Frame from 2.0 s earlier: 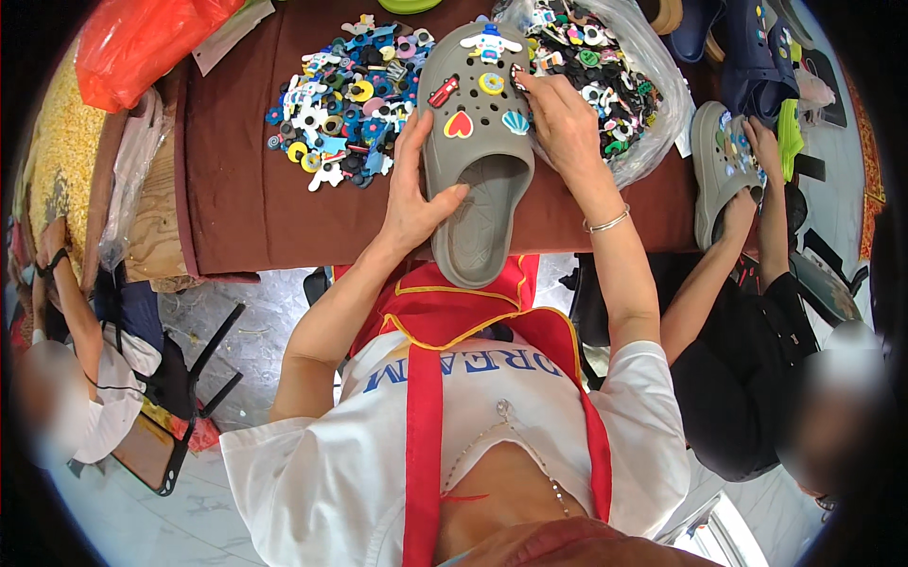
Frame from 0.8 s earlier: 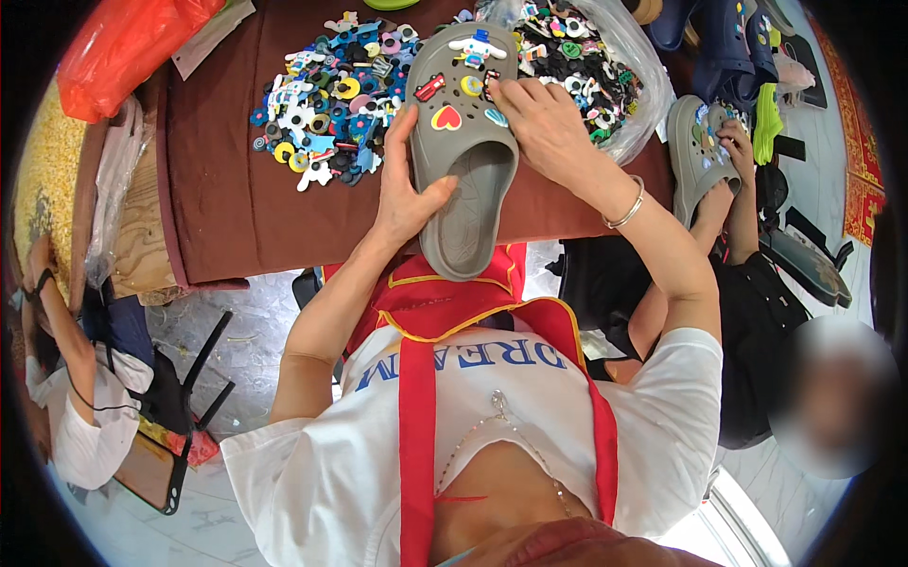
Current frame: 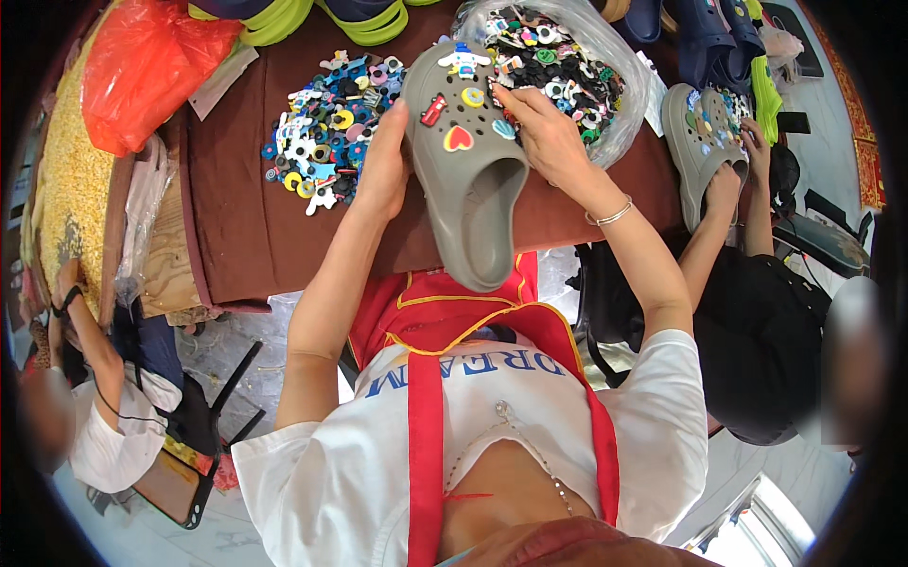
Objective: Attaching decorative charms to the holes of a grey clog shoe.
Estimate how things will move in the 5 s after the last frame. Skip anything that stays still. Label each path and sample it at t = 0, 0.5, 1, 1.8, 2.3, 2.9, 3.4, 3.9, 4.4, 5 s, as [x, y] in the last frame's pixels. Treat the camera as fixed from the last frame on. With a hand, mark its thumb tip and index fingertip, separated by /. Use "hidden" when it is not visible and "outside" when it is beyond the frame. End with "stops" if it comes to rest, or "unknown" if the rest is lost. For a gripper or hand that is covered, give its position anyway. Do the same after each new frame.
left hand: [402, 101]/[420, 97] [433, 90]/[447, 92] [433, 94]/[443, 91] [434, 97]/[441, 94] [434, 98]/[441, 91] [430, 105]/[438, 99] [411, 119]/[420, 109] [428, 122]/[433, 104] [437, 119]/[442, 104] [430, 128]/[440, 104]
right hand: [524, 122]/[495, 89] [517, 115]/[500, 88] [513, 99]/[504, 85] [521, 103]/[501, 87] [511, 105]/[494, 87] [512, 122]/[488, 92] [502, 131]/[482, 110] [496, 112]/[487, 109] [487, 108]/[489, 100] [476, 116]/[482, 86]

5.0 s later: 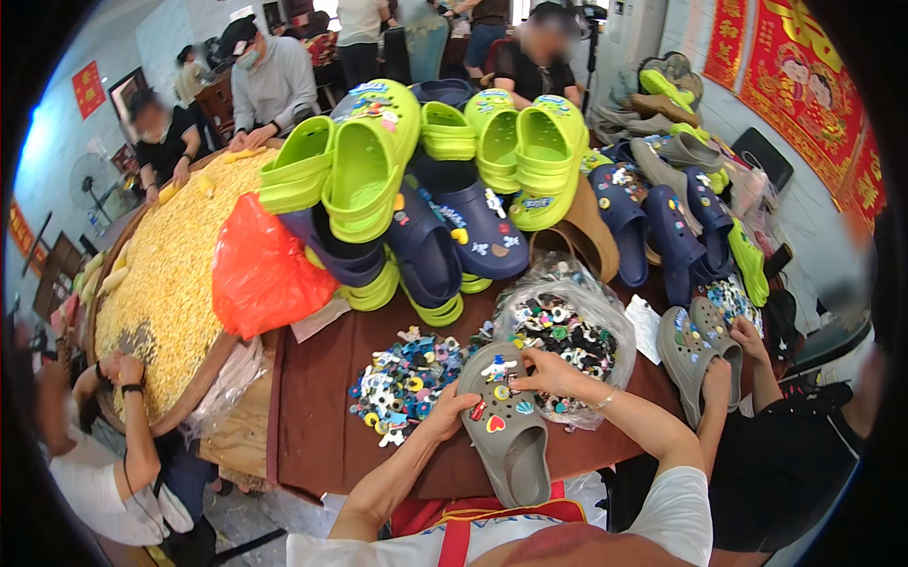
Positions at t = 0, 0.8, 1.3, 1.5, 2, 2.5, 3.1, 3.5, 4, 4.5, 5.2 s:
left hand: [478, 395]/[486, 375] [481, 388]/[490, 366] [487, 383]/[494, 364] [487, 384]/[492, 365] [474, 380]/[477, 364] [486, 417]/[477, 387] [503, 453]/[482, 417] [506, 458]/[484, 421] stops
right hand: [511, 385]/[516, 358] [521, 386]/[518, 356] [527, 384]/[526, 356] [523, 385]/[526, 356] [510, 388]/[514, 360] [541, 383]/[546, 361] [536, 373]/[546, 353] [539, 375]/[542, 356] [536, 376]/[543, 356] stops

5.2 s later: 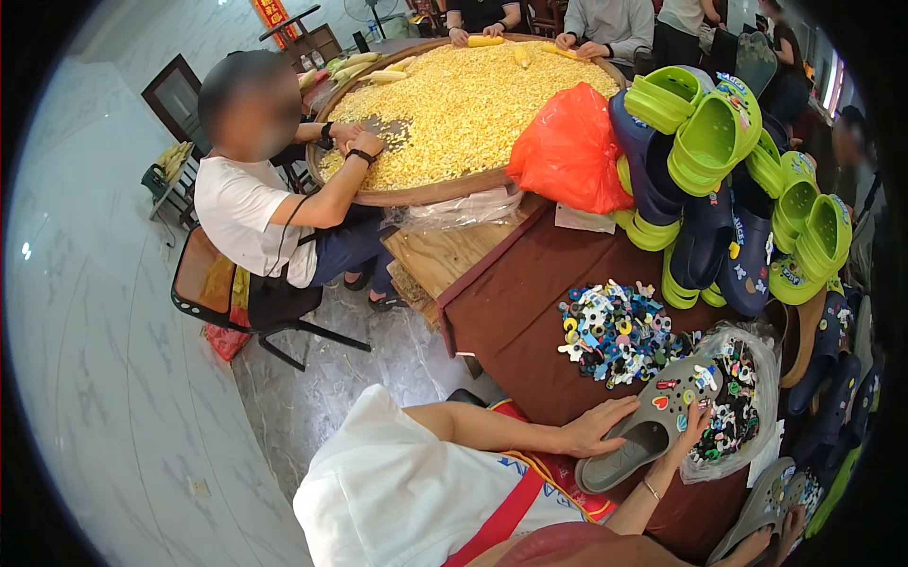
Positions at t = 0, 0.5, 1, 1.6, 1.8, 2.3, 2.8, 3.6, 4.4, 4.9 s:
left hand: [619, 442]/[635, 401] [484, 94]/[463, 59] [670, 193]/[673, 216] [699, 334]/[705, 335] [685, 354]/[691, 356] [666, 368]/[683, 355] [652, 392]/[668, 359] [665, 12]/outside [731, 372]/[759, 346] [622, 434]/[644, 374]
right hand: [696, 402]/[706, 398] [692, 403]/[703, 395] [681, 401]/[697, 397] [680, 400]/[697, 396] [682, 400]/[697, 397] [686, 400]/[702, 393] [698, 404]/[706, 391] [688, 420]/[696, 405] [693, 421]/[710, 417] [700, 413]/[722, 408]

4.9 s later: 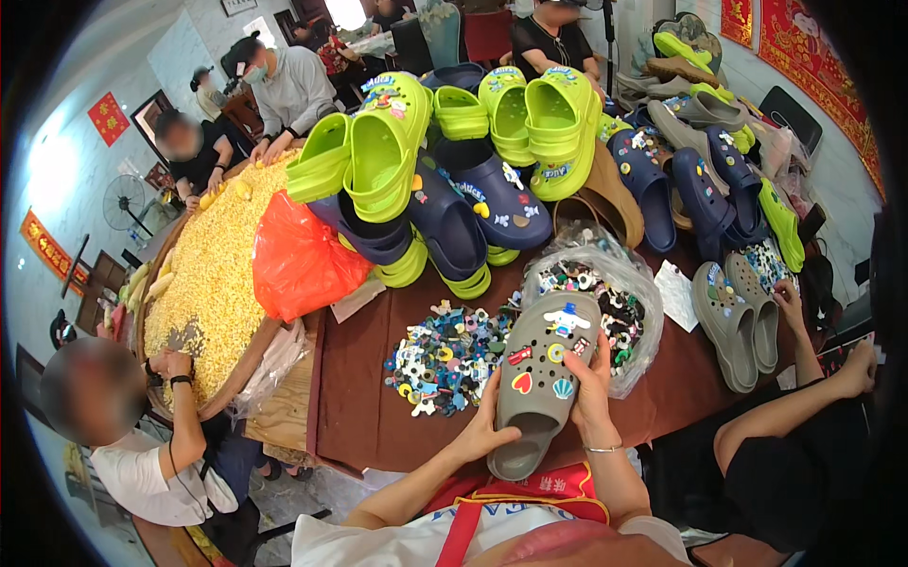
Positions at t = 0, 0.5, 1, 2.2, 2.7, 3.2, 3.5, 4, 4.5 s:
grey clog with charms: [543, 383] [537, 380] [537, 389] [543, 387] [527, 388] [523, 389] [536, 374] [534, 374] [530, 370]
left hand: [521, 426]/[497, 368] [524, 420]/[494, 364] [525, 429]/[497, 374] [517, 412]/[495, 367] [503, 371]/[505, 354] [497, 371]/[489, 352] [527, 409]/[498, 354] [530, 402]/[503, 351] [525, 398]/[498, 350]
right hand: [567, 352]/[591, 322] [556, 345]/[581, 318] [570, 341]/[574, 328] [572, 333]/[577, 322] [552, 334]/[559, 321] [552, 333]/[556, 319] [572, 322]/[569, 310] [566, 327]/[574, 310] [557, 325]/[571, 307]

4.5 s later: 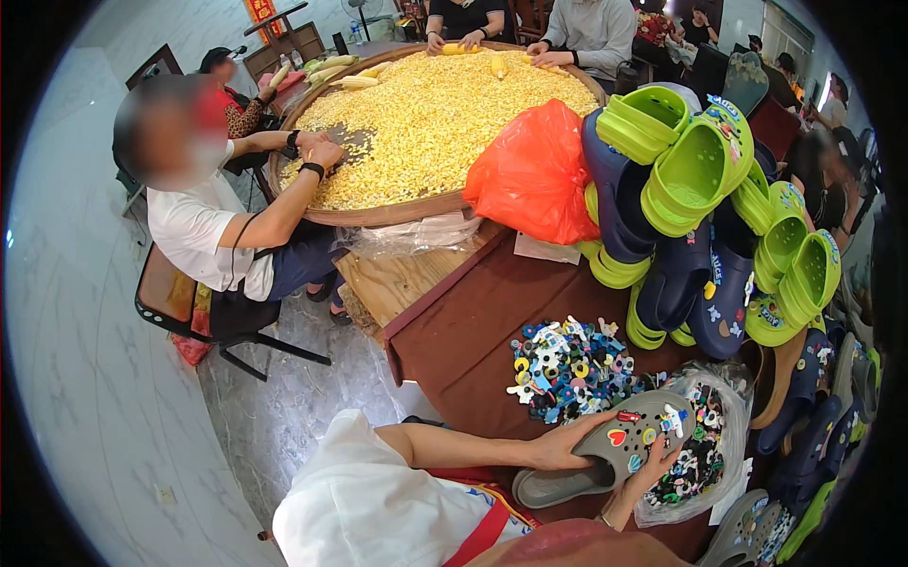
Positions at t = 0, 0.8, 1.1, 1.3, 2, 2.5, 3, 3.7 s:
grey clog with charms: [613, 447] [611, 425] [607, 437] [608, 449] [600, 463] stops
left hand: [590, 464]/[612, 410] [590, 443]/[602, 385] [585, 455]/[599, 397] [583, 468]/[601, 408] [609, 433]/[614, 396] [601, 443]/[604, 429] [605, 438]/[612, 425] [593, 447]/[610, 415]
right hand: [664, 436]/[680, 430] [655, 438]/[668, 425] [647, 445]/[654, 431] [658, 445]/[663, 433] [654, 450]/[660, 437] [659, 458]/[662, 447] [659, 457]/[662, 446] [662, 465]/[664, 454]

